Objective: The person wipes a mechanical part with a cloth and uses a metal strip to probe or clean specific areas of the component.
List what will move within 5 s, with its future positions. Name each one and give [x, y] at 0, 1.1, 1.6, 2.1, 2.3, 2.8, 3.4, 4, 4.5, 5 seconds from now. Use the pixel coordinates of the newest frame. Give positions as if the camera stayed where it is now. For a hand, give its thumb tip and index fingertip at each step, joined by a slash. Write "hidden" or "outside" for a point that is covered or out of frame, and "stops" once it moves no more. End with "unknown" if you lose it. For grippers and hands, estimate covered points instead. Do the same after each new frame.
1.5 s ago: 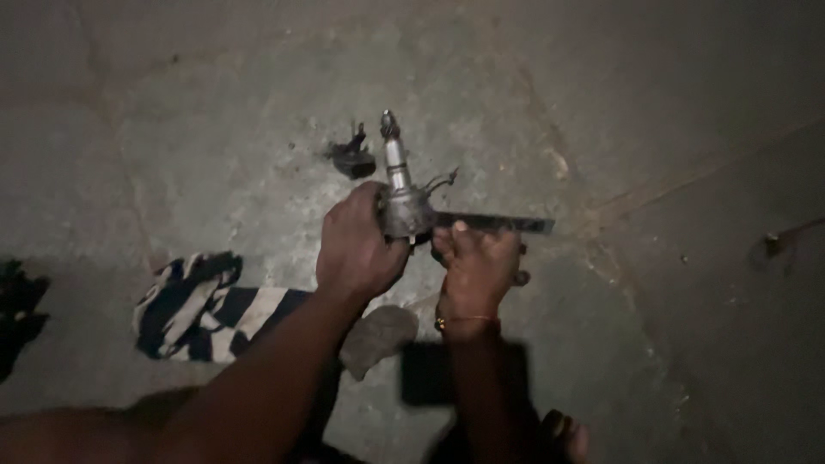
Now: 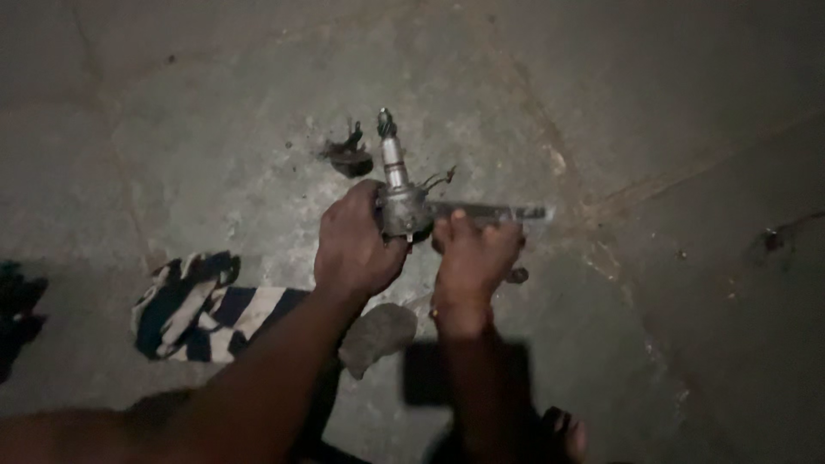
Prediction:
flat metal strip: [487, 211] [441, 175] [423, 171] [395, 166] [389, 167] [440, 134] [463, 186] [445, 208] [457, 194] [465, 220]
right hand: [456, 209]/[474, 210] [420, 202]/[434, 189] [417, 201]/[425, 183] [400, 197]/[393, 176] [395, 197]/[388, 177] [430, 169]/[426, 145] [438, 214]/[448, 188] [427, 235]/[433, 214] [434, 220]/[435, 205] [448, 235]/[458, 222]

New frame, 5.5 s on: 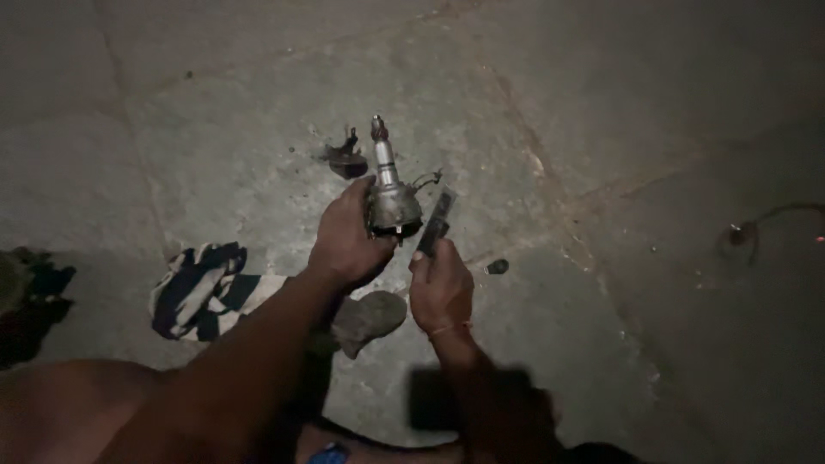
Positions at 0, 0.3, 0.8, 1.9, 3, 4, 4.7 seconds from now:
metal distributor with geared shaft: [389, 192] [399, 191] [395, 189] [399, 203] stops
flat metal strip: [433, 231] [437, 226] [433, 229] [470, 185] [435, 156] [409, 159] [419, 162]
left hand: [392, 231]/[372, 176] [403, 229]/[357, 174] [417, 226]/[376, 198] [415, 247]/[369, 206] [403, 249]/[373, 204] stops
right hand: [418, 255]/[429, 254] [422, 256]/[430, 250] [417, 256]/[429, 252] [428, 200]/[436, 199] [407, 186]/[421, 178] [396, 192]/[409, 187] [397, 193]/[412, 191]

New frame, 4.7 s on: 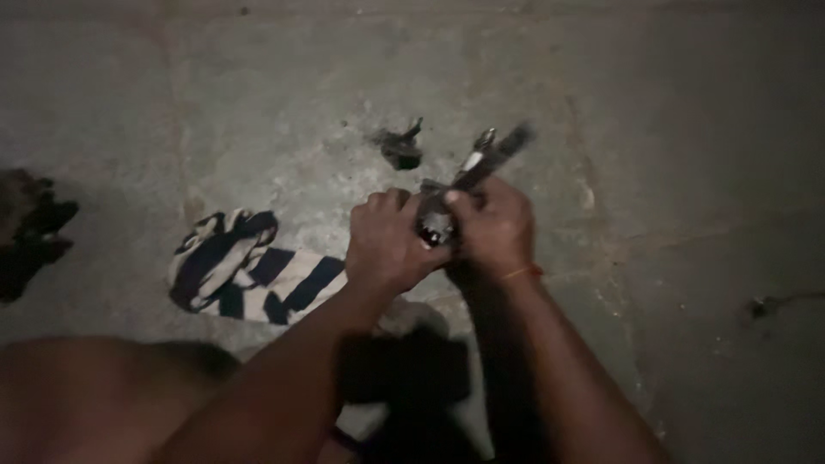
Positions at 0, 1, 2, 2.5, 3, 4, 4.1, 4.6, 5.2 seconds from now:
metal distributor with geared shaft: [445, 210] [457, 199] [474, 196] [472, 197] [473, 196] [481, 195] [477, 194] [485, 199] [487, 207]
flat metal strip: [482, 169] [492, 200] [527, 202] [528, 202] [533, 204] [553, 230] [555, 228] [554, 234] [554, 263]
left hand: [448, 250]/[420, 201] [451, 247]/[424, 199] [460, 242]/[425, 194] [460, 244]/[420, 193] [461, 246]/[423, 193] [464, 242]/[423, 196] [461, 242]/[414, 203] [465, 243]/[418, 197] [467, 250]/[417, 208]
right hand: [452, 196]/[466, 196] [452, 209]/[464, 221] [458, 208]/[454, 222] [465, 212]/[460, 226] [474, 211]/[469, 220] [488, 223]/[483, 227] [488, 222]/[481, 226] [501, 226]/[491, 237] [403, 310]/[429, 296]

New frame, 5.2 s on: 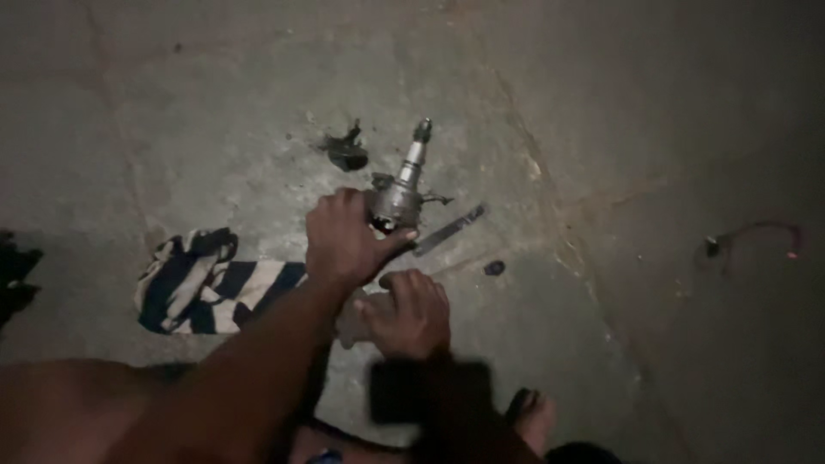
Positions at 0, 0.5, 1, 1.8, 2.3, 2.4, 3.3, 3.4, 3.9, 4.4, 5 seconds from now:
metal distributor with geared shaft: [402, 189] [429, 185] stops
navy and white striped cloth: [213, 286] [232, 306] [338, 239] [397, 228] [396, 211] [401, 206] [428, 162] [436, 185] [447, 213] [337, 183] [388, 193]
grey-brown rag: [365, 318] [355, 330] [391, 342] stops
left hand: [414, 237]/[363, 206] [259, 254]/[241, 237] [326, 177]/[304, 192] [334, 104]/[325, 149] [387, 217]/[400, 226] [396, 220]/[412, 215] [373, 173]/[432, 191] [385, 173]/[458, 207] [400, 177]/[411, 144] [337, 130]/[329, 140] [389, 243]/[401, 208]
right hand: [362, 304]/[384, 287] [373, 297]/[390, 286] [402, 260]/[405, 260] [441, 203]/[406, 188] [365, 232]/[370, 205] [365, 232]/[367, 206] [422, 193]/[411, 175] [435, 194]/[427, 180] [474, 171]/[435, 158] [354, 219]/[325, 214] [546, 395]/[531, 386]

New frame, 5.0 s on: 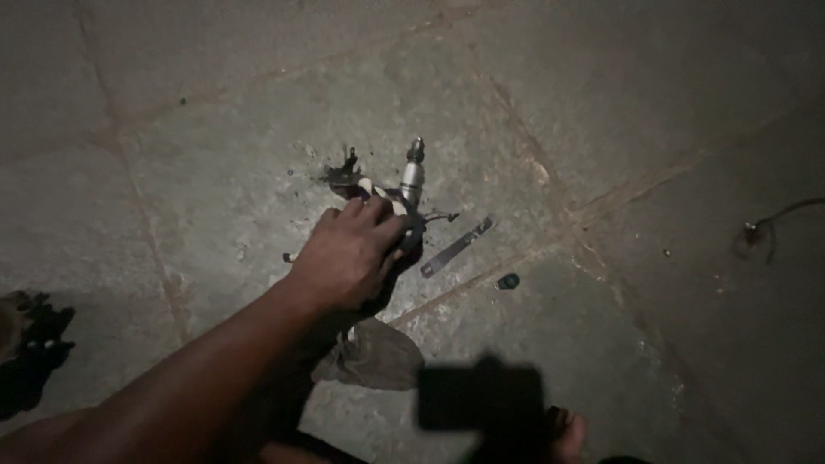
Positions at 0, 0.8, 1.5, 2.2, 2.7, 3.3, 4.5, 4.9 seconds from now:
metal distributor with geared shaft: [407, 204] [407, 204] [423, 213] [419, 203] [424, 202] [424, 202] [401, 206] [395, 220]
navy and white striped cloth: [387, 210] [391, 208] [397, 221] [393, 212] [408, 228] [414, 249] [166, 354] [166, 354]
grey-brown rag: [371, 357] [371, 357] [371, 357] [371, 357] [371, 357] [371, 357] [426, 207] [439, 195]
left hand: [397, 258]/[407, 222] [401, 256]/[409, 217] [410, 269]/[420, 245] [394, 253]/[422, 205] [414, 237]/[408, 209] [397, 166]/[375, 147] [418, 252]/[373, 191] [412, 272]/[391, 229]
right hand: [584, 407]/[568, 398] [591, 410]/[573, 398] [596, 407]/[577, 394] [586, 398]/[570, 392] [538, 285]/[559, 265] [407, 235]/[413, 205] [438, 218]/[441, 199] [437, 206]/[445, 193]

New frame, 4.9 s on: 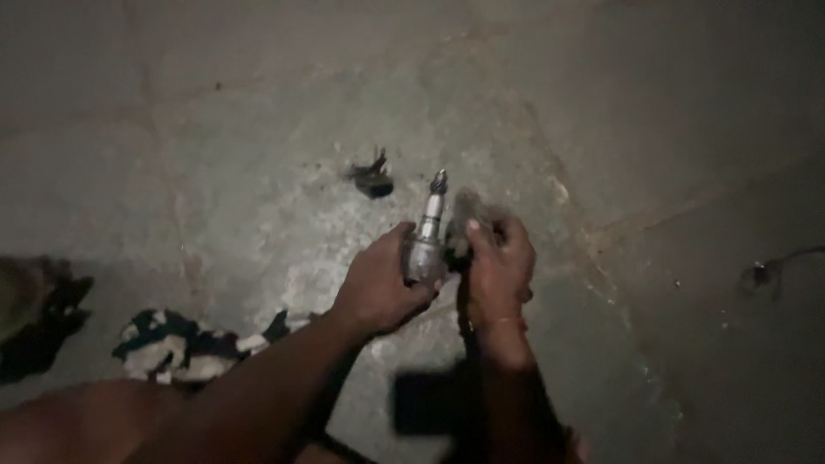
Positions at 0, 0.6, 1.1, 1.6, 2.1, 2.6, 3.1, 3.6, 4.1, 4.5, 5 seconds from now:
metal distributor with geared shaft: [428, 240] [411, 249] [421, 248] [415, 258] [426, 242] [408, 247] [422, 244] [423, 243] [422, 222] [422, 238] [422, 244]
grey-brown rag: [474, 220] [433, 211] [468, 212] [432, 182] [424, 190] [414, 214] [410, 212] [439, 231] [416, 217] [457, 282] [429, 319]
left hand: [436, 290]/[416, 246] [433, 288]/[413, 229] [433, 290]/[409, 234] [438, 293]/[411, 229] [436, 291]/[418, 233] [423, 286]/[407, 232] [440, 285]/[415, 232] [439, 279]/[407, 226] [434, 262]/[411, 234] [438, 277]/[402, 227] [432, 285]/[401, 214]
right hand: [462, 228]/[470, 215] [424, 208]/[449, 202] [451, 213]/[465, 206] [431, 187]/[447, 160] [465, 154]/[453, 162] [409, 212]/[438, 199] [415, 203]/[427, 209] [430, 246]/[442, 243] [396, 255]/[403, 243] [485, 242]/[473, 249] [439, 281]/[436, 246]

